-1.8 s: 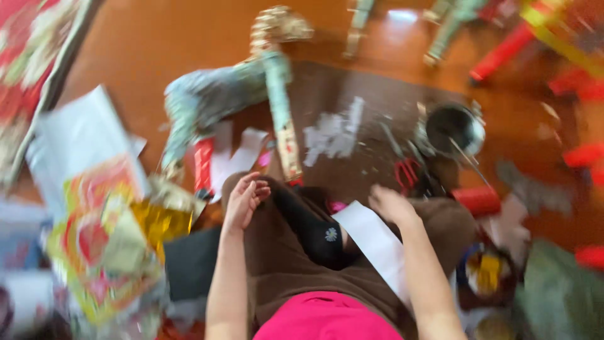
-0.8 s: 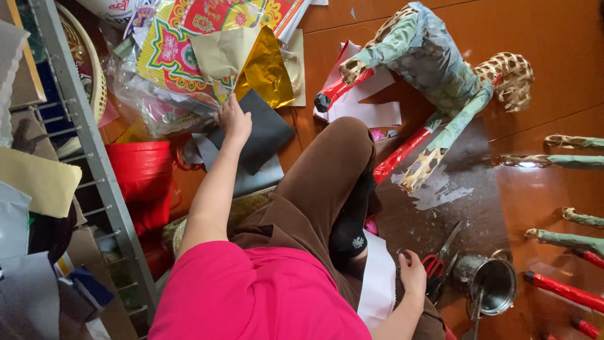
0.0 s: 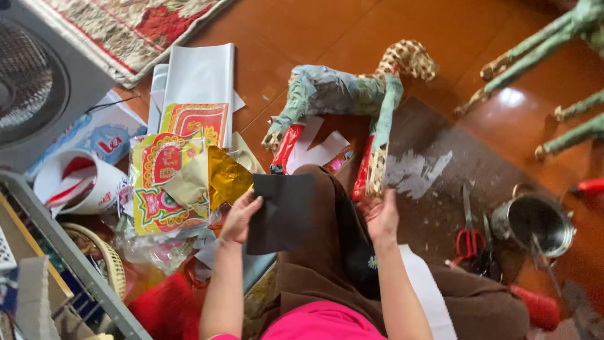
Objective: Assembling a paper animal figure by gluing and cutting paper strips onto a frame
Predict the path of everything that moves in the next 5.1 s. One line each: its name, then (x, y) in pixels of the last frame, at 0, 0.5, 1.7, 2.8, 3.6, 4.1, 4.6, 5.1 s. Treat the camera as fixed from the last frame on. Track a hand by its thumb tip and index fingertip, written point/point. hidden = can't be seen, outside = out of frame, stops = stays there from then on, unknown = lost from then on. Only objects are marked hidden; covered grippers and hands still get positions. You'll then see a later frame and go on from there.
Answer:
paper-covered bamboo horse figure: (342, 96) (342, 96) (342, 96) (342, 96) (342, 96) (335, 115) (333, 115) (329, 117)
black paper square: (281, 212) (309, 214) (305, 219) (309, 231) (339, 223) (348, 206) (352, 201) (360, 214)
left hand: (263, 199)/(265, 192) (281, 200)/(284, 196) (272, 206)/(272, 198) (287, 223)/(290, 205) (327, 207)/(333, 211) (350, 215)/(347, 208) (360, 189)/(342, 180) (373, 197)/(348, 173)
right hand: (391, 190)/(376, 185) (334, 210)/(335, 213) (344, 210)/(342, 211) (327, 218)/(330, 218) (365, 247)/(378, 214) (367, 198)/(368, 203) (360, 194)/(363, 201) (383, 227)/(378, 223)

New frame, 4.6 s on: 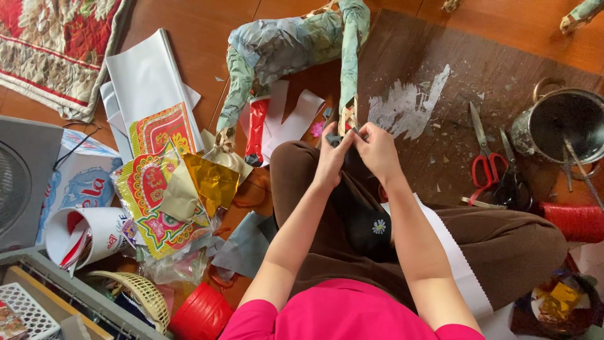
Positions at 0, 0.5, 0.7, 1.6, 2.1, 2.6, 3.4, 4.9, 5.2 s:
paper-covered bamboo horse figure: (294, 47) (293, 51) (303, 47) (310, 40) (297, 32) (301, 34) (299, 33) (305, 34) (305, 34)
black paper square: (347, 144) (360, 153) (369, 163) (351, 157) (340, 158) (341, 156) (349, 141) (343, 147) (343, 147)
red paper strip with white back: (455, 255) (455, 255) (455, 255) (455, 255) (455, 255) (411, 241) (573, 188) (451, 147) (451, 147)
left hand: (349, 129)/(331, 123) (365, 134)/(334, 113) (371, 137)/(341, 113) (365, 129)/(352, 121) (356, 129)/(352, 117) (356, 132)/(349, 113) (357, 134)/(331, 104) (327, 139)/(331, 140) (324, 141)/(327, 140)
right hand: (349, 137)/(355, 143) (389, 161)/(383, 156) (362, 180)/(365, 180) (358, 138)/(359, 137) (397, 199)/(414, 184) (433, 201)/(433, 205) (533, 115)/(538, 107) (375, 166)/(370, 164) (443, 154)/(459, 146)

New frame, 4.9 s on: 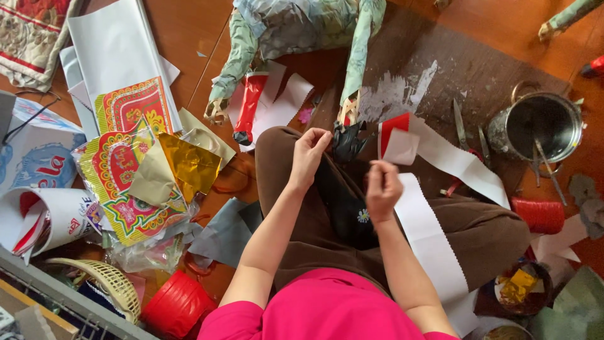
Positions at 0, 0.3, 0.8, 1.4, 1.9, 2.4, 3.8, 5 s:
paper-covered bamboo horse figure: (307, 24) (307, 24) (307, 24) (307, 24) (307, 24) (307, 24) (314, 15) (324, 14)
red paper strip with white back: (439, 151) (439, 151) (449, 152) (422, 153) (414, 140) (415, 148) (402, 141) (408, 100)
left hand: (329, 135)/(331, 137) (325, 137)/(328, 136) (325, 136)/(335, 138) (334, 129)/(332, 134) (321, 137)/(321, 143) (329, 144)/(328, 121) (367, 132)/(339, 109) (383, 120)/(358, 96)
right hand: (374, 165)/(370, 162) (430, 156)/(444, 149) (401, 151)/(404, 152) (353, 178)/(349, 181) (365, 144)/(369, 148) (362, 144)/(367, 156) (354, 112)/(356, 118) (388, 112)/(382, 118)

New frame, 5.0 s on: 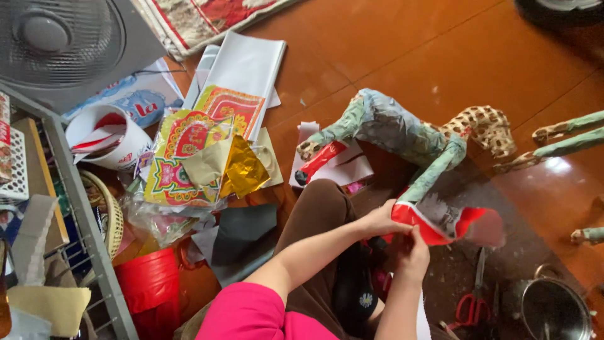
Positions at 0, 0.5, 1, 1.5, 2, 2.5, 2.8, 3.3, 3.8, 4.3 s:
paper-covered bamboo horse figure: (408, 134) (399, 143) (400, 150) (405, 149) (394, 147) stops
black paper square: hidden hidden (374, 266) (375, 266) (363, 261) (356, 263) (365, 272) (371, 275) (366, 266) (372, 271)
red paper strip with white back: (444, 229) (433, 261) (394, 239) (412, 185) (405, 228) (401, 235) (388, 240) (406, 226) (415, 219) (397, 232)
left hand: (416, 232)/(402, 203) (399, 247)/(388, 214) (415, 263)/(402, 222) (443, 198)/(452, 169) (411, 235)/(395, 209) (399, 234)/(389, 213) (416, 252)/(406, 212) (424, 198)/(437, 167) (423, 223)/(407, 201) (432, 232)/(418, 198)
right hand: (419, 230)/(411, 231) (476, 300)/(466, 302) (395, 219)/(388, 226) (394, 224)/(425, 219) (411, 230)/(404, 236) (416, 236)/(406, 232) (403, 213)/(394, 217) (412, 211)/(419, 211) (419, 218)/(411, 226) (422, 195)/(404, 204)

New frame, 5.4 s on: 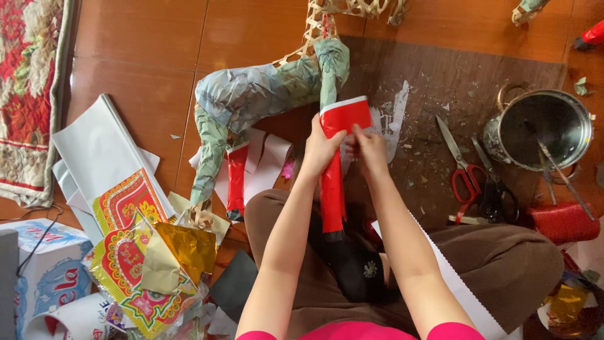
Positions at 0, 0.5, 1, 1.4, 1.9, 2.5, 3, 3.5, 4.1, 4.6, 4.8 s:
paper-covered bamboo horse figure: (267, 93) (264, 94) (244, 98) (245, 98) (242, 91) (249, 87) (261, 88) (271, 89) (268, 87) stops
black paper square: (334, 236) (341, 245) (325, 239) (317, 225) (313, 211) (331, 219) (344, 225) (352, 226) (349, 223) (344, 234) (344, 227)
red paper strip with white back: (335, 151) (335, 170) (320, 174) (317, 170) (316, 161) (329, 159) (338, 160) (346, 160) (343, 156) (338, 163) (339, 159)
glue spreading stick: (563, 178) (563, 178) (563, 178) (554, 180) (496, 185) (480, 163) (395, 156) (340, 138) (579, 159) (576, 175) (576, 175)
left hand: (347, 130)/(325, 112) (347, 133)/(308, 101) (323, 119)/(308, 97) (320, 123)/(312, 102) (314, 113)/(308, 92) (307, 108)/(306, 90) (307, 105)/(308, 91) (284, 106)/(310, 91) (320, 110)/(324, 97) (343, 111)/(336, 101) (342, 112)/(324, 94)
right hand: (355, 124)/(355, 136) (325, 101)/(325, 100) (394, 134)/(400, 124) (528, 177)/(540, 172) (494, 190)/(496, 183) (477, 185)/(461, 181) (393, 171)/(395, 155) (354, 165)/(345, 150) (557, 200)/(572, 186) (320, 209)/(324, 183) (314, 205)/(325, 177)

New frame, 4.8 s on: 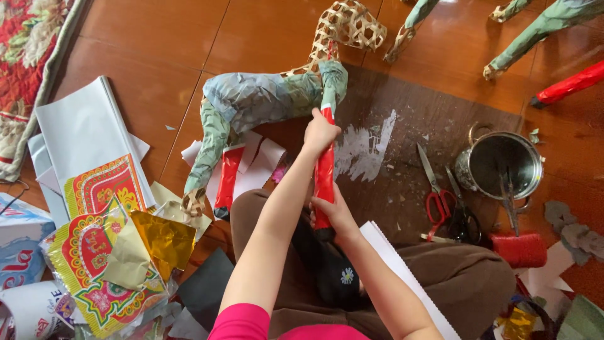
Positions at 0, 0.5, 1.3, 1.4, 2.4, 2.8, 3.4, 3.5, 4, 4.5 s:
paper-covered bamboo horse figure: (269, 99) (258, 98) (299, 90) (301, 104) stops
black paper square: (325, 233) (320, 216) (442, 166) stops
red paper strip with white back: (325, 172) (316, 156) (399, 118) stops
black paper square: (206, 286) (206, 286) (206, 286) (206, 286) (206, 286) (214, 293) (224, 305) (223, 297) (268, 288) (312, 273)
left hand: (335, 130)/(321, 113) (190, 165)/(187, 161) (276, 207)/(293, 205) (270, 215)/(281, 203) (205, 292)/(200, 286) (219, 279)/(194, 265) (207, 278)/(204, 279) (203, 277)/(201, 279) (294, 296)/(290, 288) (285, 254)/(282, 241)
right hand: (312, 198)/(321, 177) (317, 225)/(327, 198) (462, 278)/(456, 270) (467, 267)/(461, 260) (413, 219)/(415, 212) (415, 221)/(418, 213) (393, 242)/(393, 227) (367, 245)/(371, 222) (298, 269)/(291, 254) (330, 244)/(329, 242)

